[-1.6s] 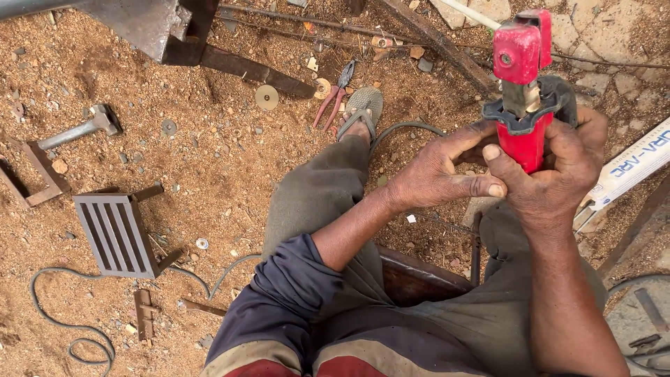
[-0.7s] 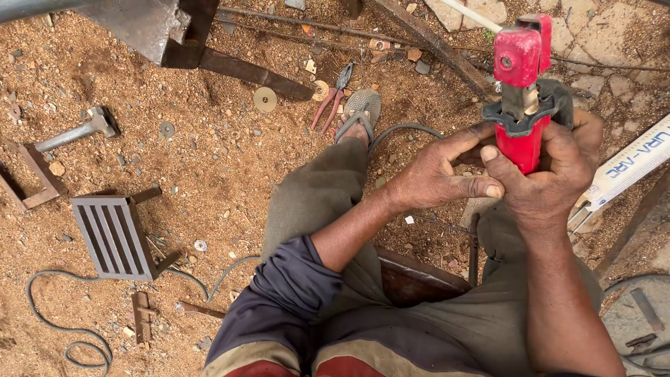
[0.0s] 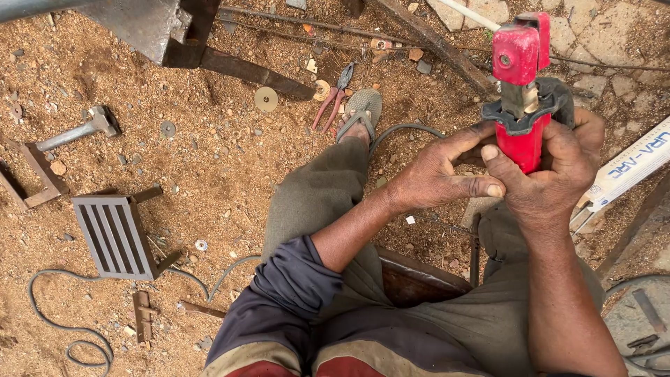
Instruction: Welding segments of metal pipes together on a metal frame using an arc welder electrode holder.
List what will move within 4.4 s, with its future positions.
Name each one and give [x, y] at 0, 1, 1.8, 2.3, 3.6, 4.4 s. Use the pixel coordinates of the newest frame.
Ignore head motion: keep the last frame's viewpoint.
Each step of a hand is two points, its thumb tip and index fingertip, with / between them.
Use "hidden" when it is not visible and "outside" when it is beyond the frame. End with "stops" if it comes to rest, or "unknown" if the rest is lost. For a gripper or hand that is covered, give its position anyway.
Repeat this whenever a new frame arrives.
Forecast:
red welding electrode holder: [521, 106] [543, 102] [535, 105] [532, 105] [535, 97] [538, 102]
left hand: [495, 195]/[499, 122] [503, 185]/[506, 104] [505, 181]/[502, 102] [501, 181]/[499, 102] [505, 189]/[512, 113] [504, 184]/[503, 103]
right hand: [481, 150]/[520, 127] [491, 140]/[532, 109] [500, 134]/[526, 110] [492, 133]/[525, 110] [494, 143]/[533, 119] [499, 138]/[529, 108]

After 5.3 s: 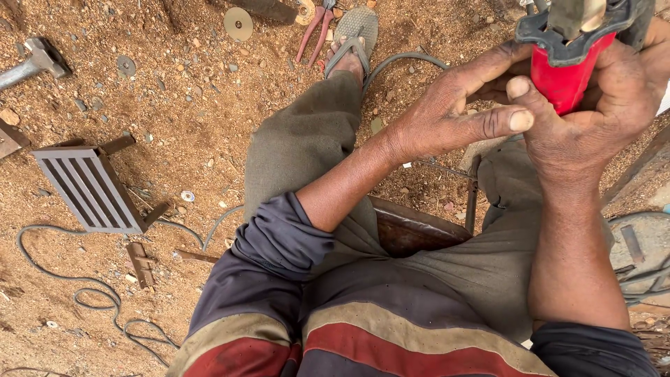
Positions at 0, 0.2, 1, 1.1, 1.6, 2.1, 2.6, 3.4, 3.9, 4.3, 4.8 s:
red welding electrode holder: [571, 50] [563, 53] [550, 48] [551, 49] [596, 57] [584, 54] [584, 52] [580, 55] [576, 52] [578, 77] [529, 71]
left hand: [517, 128]/[525, 53] [522, 133]/[531, 62] [511, 138]/[525, 71] [513, 139]/[524, 72] [519, 139]/[538, 56] [527, 138]/[534, 50] [531, 140]/[534, 50] [529, 144]/[534, 56] [526, 155]/[541, 79] [512, 172]/[526, 85] [489, 150]/[488, 59]
right hand: [518, 91]/[556, 61] [507, 96]/[560, 63] [499, 104]/[555, 69] [503, 107]/[555, 68] [523, 99]/[569, 66] [524, 89]/[563, 60] [527, 92]/[562, 61] [527, 100]/[563, 78] [513, 108]/[574, 79] [505, 111]/[550, 80] [476, 99]/[517, 64]

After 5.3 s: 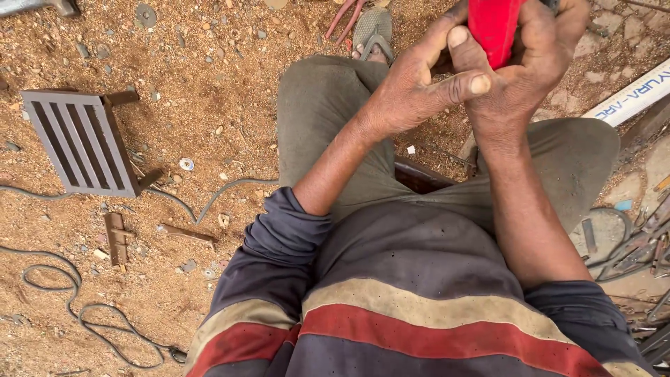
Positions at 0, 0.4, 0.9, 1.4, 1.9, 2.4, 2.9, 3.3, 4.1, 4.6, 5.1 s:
red welding electrode holder: [494, 29] outside outside outside outside [464, 2] outside outside outside outside [491, 28]
left hand: [479, 88]/[469, 7] [476, 91]/[477, 9] [477, 102]/[478, 28] [481, 108]/[479, 21] [478, 101]/[474, 17] [458, 94]/outside [433, 78]/outside [432, 69]/outside [432, 74]/outside [449, 87]/outside [478, 99]/[459, 11]
right hand: [456, 36]/[497, 7] [457, 44]/[498, 21] [453, 52]/[495, 30] [458, 48]/[498, 30] [455, 44]/[492, 27] [425, 19]/outside [398, 13]/outside [397, 12]/outside [403, 19]/outside [418, 31]/outside [453, 35]/[494, 0]

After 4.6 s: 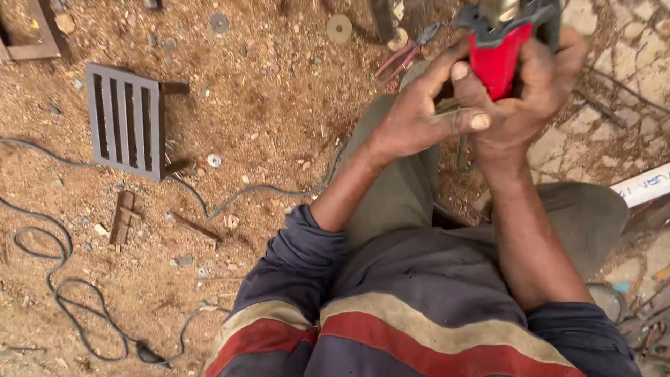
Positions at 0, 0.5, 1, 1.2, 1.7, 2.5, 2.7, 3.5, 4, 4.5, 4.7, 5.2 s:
red welding electrode holder: [499, 42] [519, 84] [515, 78] [517, 64] [514, 53] [517, 52] [515, 50] [509, 47] stops
left hand: [481, 125]/[473, 44] [501, 140]/[492, 64] [494, 138]/[493, 66] [492, 138]/[493, 64] [492, 140]/[494, 69] [491, 144]/[494, 73] [489, 142]/[496, 71] [489, 140]/[491, 71] [490, 144]/[495, 75] [484, 141]/[486, 73] stops
right hand: [458, 74]/[497, 54] [486, 83]/[525, 61] [479, 85]/[519, 65] [480, 80]/[519, 62] [479, 92]/[511, 80] [479, 92]/[517, 79] [477, 92]/[511, 80] [475, 88]/[505, 79] [475, 90]/[510, 81] [473, 88]/[507, 75] stops

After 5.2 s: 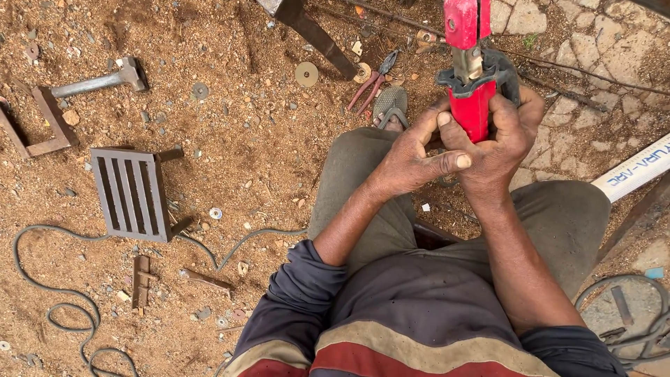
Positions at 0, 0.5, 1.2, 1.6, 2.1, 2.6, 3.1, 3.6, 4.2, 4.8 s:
red welding electrode holder: [470, 75] [475, 77] [473, 92] [474, 90] [469, 76] [464, 69] [462, 71] [451, 76] [446, 67] [433, 46]
left hand: [462, 163]/[459, 97] [463, 157]/[456, 90] [462, 151]/[452, 80] [460, 151]/[453, 80] [460, 157]/[455, 85] [459, 157]/[453, 90] [459, 157]/[451, 88] [449, 149]/[429, 72] [446, 147]/[428, 69] [440, 146]/[424, 67]
right hand: [445, 114]/[475, 99] [446, 107]/[474, 90] [438, 97]/[475, 75] [442, 98]/[477, 75] [441, 106]/[474, 92] [438, 108]/[472, 95] [439, 110]/[470, 94] [417, 98]/[456, 62] [413, 92]/[452, 61] [413, 93]/[452, 66]

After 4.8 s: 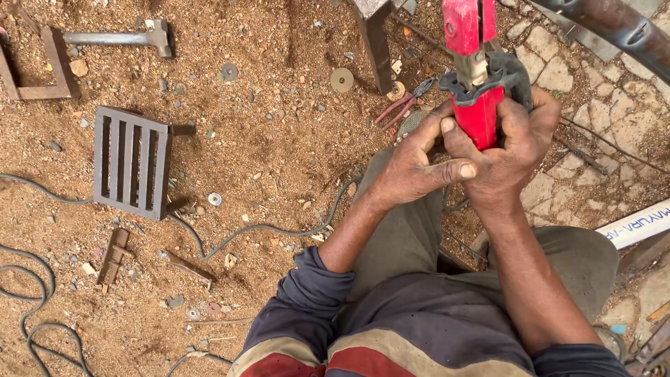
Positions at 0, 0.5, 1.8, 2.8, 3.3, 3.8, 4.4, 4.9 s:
red welding electrode holder: [475, 82] [499, 88] [537, 161] [515, 125] [509, 113] [497, 94] stops
left hand: [470, 172]/[460, 99] [476, 172]/[468, 93] [535, 222]/[497, 129] [514, 218]/[481, 119] [512, 205]/[481, 110] stops
right hand: [447, 119]/[486, 104] [453, 116]/[488, 98] [532, 206]/[535, 149] [478, 149]/[503, 121] [476, 135]/[505, 110] [471, 141]/[505, 113] stops

